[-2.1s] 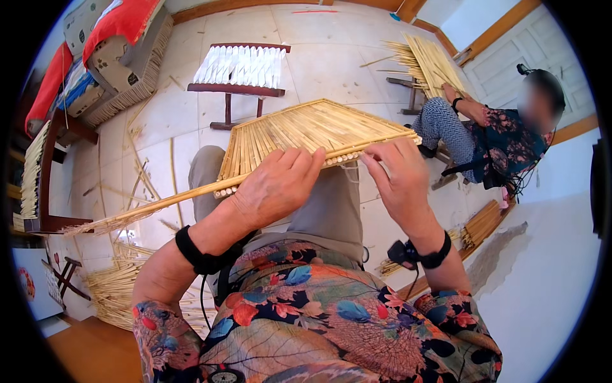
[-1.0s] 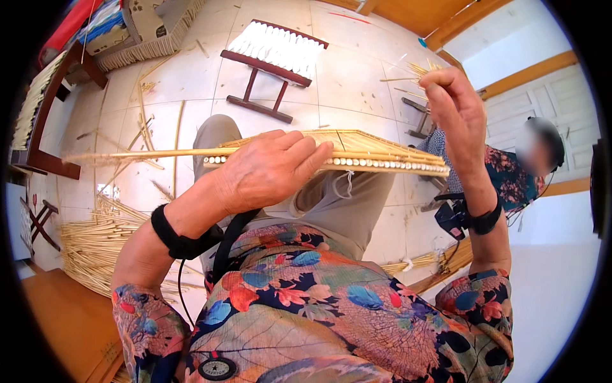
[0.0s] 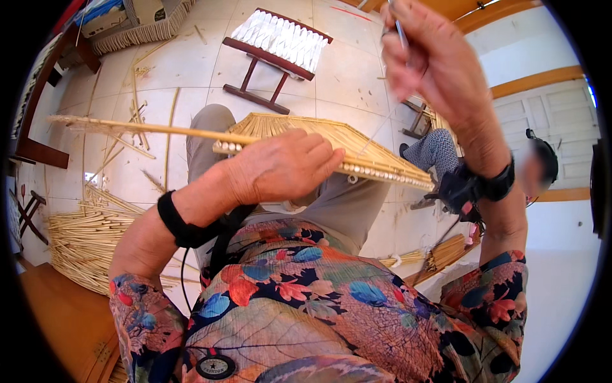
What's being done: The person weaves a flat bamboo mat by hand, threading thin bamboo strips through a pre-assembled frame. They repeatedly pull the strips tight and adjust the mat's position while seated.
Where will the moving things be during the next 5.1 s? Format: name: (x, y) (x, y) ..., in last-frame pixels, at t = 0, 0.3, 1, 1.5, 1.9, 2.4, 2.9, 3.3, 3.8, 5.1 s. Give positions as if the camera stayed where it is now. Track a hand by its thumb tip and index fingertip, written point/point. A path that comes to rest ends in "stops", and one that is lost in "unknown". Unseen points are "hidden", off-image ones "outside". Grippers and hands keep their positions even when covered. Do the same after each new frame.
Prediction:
flat bamboo mat with long edge strips: (330, 144) (372, 118) (263, 108) (261, 107) (249, 109) (248, 110) (249, 115) (252, 118) (259, 118) (271, 135)
needle with white string: (400, 34) (367, 72) (312, 141) (290, 171) (291, 170) (293, 166) (297, 165) (300, 165) (311, 150) (302, 184)
left hand: (314, 171)/(339, 152) (350, 132)/(392, 111) (262, 182)/(284, 163) (264, 192)/(266, 170) (266, 190)/(265, 179) (268, 200)/(267, 193) (269, 206)/(268, 203) (265, 203)/(268, 190) (243, 194)/(251, 178) (175, 179)/(182, 165)

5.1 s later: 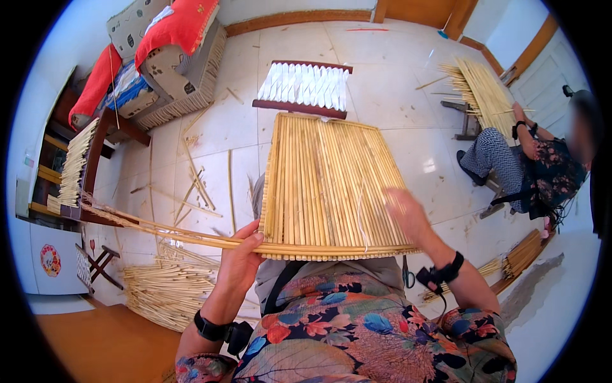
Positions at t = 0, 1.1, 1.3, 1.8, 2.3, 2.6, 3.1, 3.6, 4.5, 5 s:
flat bamboo mat with long edge strips: (330, 182) (323, 149) (321, 156) (322, 144) (330, 142) (330, 141) (330, 142) (334, 139) (332, 136) (330, 135)
needle with white string: (363, 218) (350, 177) (349, 188) (350, 191) hidden hidden hidden (344, 217) hidden hidden
left hand: (258, 233)/(261, 219) (248, 221)/(263, 209) (270, 252)/(276, 245) (315, 238)/(322, 214) (309, 229)/(317, 213) (309, 230)/(316, 212) (316, 230)/(322, 208) (316, 223)/(325, 205) (324, 223)/(329, 210) (327, 223)/(329, 211)
right hand: (383, 217)/(383, 200) (394, 146)/(396, 143) (399, 157)/(402, 155) (378, 191)/(378, 185) (344, 220)/(333, 213) (351, 212)/(352, 211) (349, 236)/(350, 232) (351, 237)/(351, 232) (342, 212)/(341, 219) (329, 195)/(333, 198)

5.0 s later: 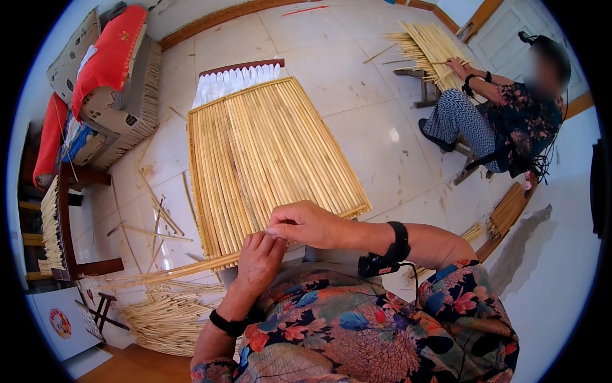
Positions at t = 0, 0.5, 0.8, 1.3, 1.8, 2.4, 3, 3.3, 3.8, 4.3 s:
needle with white string: hidden (306, 202) (305, 201) (305, 201) (305, 200) (302, 202) (300, 200) (301, 198) (300, 193) (268, 202)
left hand: (283, 250)/(282, 238) (285, 252)/(285, 236) (284, 255)/(286, 236) (284, 258)/(287, 237) (283, 256)/(286, 235) (281, 255)/(283, 236) (274, 251)/(277, 232) (275, 250)/(277, 231) (268, 248)/(271, 228) (228, 251)/(232, 233)
right hand: (270, 229)/(278, 229) (330, 142)/(337, 139) (334, 140)/(337, 138) (333, 139)/(337, 137) (335, 138)/(339, 138) (328, 142)/(331, 142) (335, 141)/(332, 145) (340, 140)/(338, 141) (307, 226)/(302, 223) (277, 250)/(275, 243)

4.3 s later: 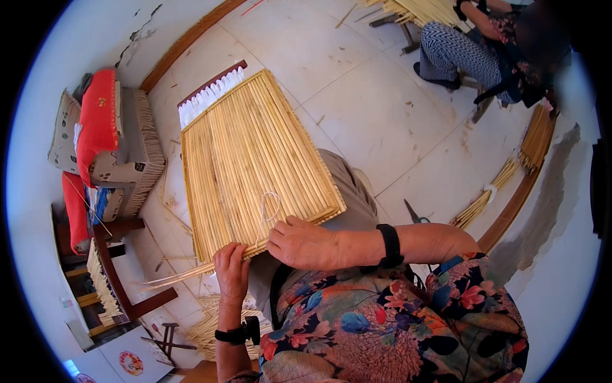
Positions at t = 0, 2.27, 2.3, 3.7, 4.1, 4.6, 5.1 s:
flat bamboo mat with long edge strips: (249, 163) (235, 165) (234, 165) (235, 185) (235, 182) (233, 180) (243, 184)
needle with white string: (271, 207) (262, 216) (258, 222) (278, 196) (311, 170) (282, 164) (281, 183)
left hand: (247, 262)/(243, 246) (276, 239)/(270, 229) (275, 239)/(270, 229) (270, 248)/(262, 237) (263, 247)/(259, 239) (269, 245)/(261, 239) (272, 256)/(262, 243)
right hand: (282, 254)/(280, 247) (267, 227)/(280, 227) (258, 226)/(273, 231) (275, 149)/(293, 153) (326, 102)/(336, 99) (263, 79)/(270, 78) (239, 117)/(239, 107)

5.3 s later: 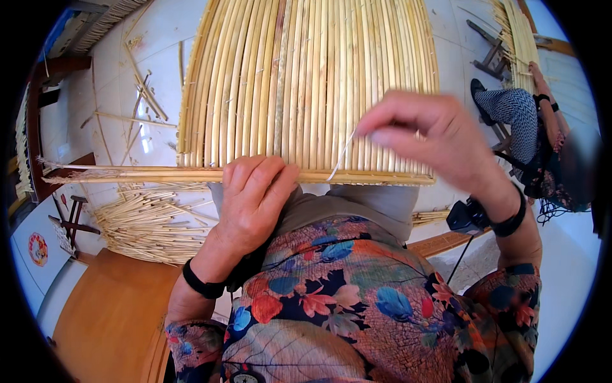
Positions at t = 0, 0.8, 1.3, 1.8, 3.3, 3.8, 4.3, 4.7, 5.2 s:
flat bamboo mat with long edge strips: (311, 72) (314, 71) (327, 63) (336, 64) (324, 57) (333, 53) (331, 52) (333, 50) (340, 36)
needle with white string: (344, 153) (400, 199) (346, 189) (344, 175) (345, 175) (352, 178) (354, 180) (352, 180) (345, 166)
left hand: (285, 190)/(290, 166) (290, 177)/(297, 163) (299, 164)/(303, 155) (298, 163)/(302, 154) (305, 158)/(312, 150) (307, 158)/(319, 149) (311, 162)/(321, 152) (313, 157)/(321, 148) (315, 157)/(323, 147)
right hand: (375, 139)/(358, 137) (456, 220)/(446, 211) (360, 204)/(360, 193) (349, 188)/(349, 172) (351, 180)/(354, 166) (359, 191)/(362, 176) (360, 187)/(361, 179) (358, 185)/(360, 177) (347, 166)/(353, 161)

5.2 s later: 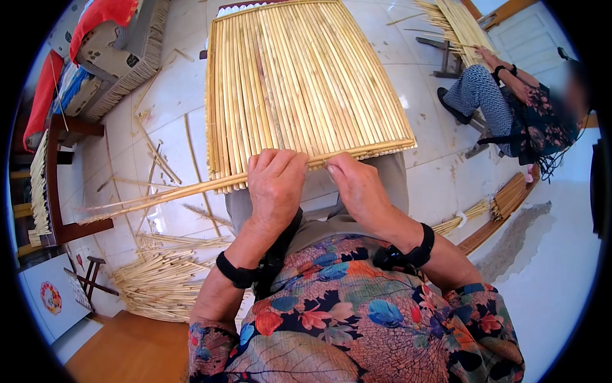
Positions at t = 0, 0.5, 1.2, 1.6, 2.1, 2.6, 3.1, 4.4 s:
flat bamboo mat with long edge strips: (296, 77) (289, 83) (285, 80) (279, 81) (278, 80) (275, 91) (289, 94) (290, 99)
needle with white string: (328, 170) (332, 159) (333, 169) (331, 168) (347, 158) (310, 136) (333, 97) (317, 116)
left hand: (303, 168)/(305, 156) (301, 163)/(304, 148) (307, 165)/(309, 149) (309, 161)/(310, 145) (309, 167)/(308, 150) (307, 183)/(308, 167) (300, 180)/(305, 161) (307, 182)/(308, 160)
right hand: (330, 169)/(334, 165) (333, 168)/(338, 158) (332, 157)/(334, 148) (329, 145)/(325, 139) (322, 139)/(332, 136) (287, 98)/(301, 103) (317, 16)/(312, 15) (321, 76)/(323, 100)

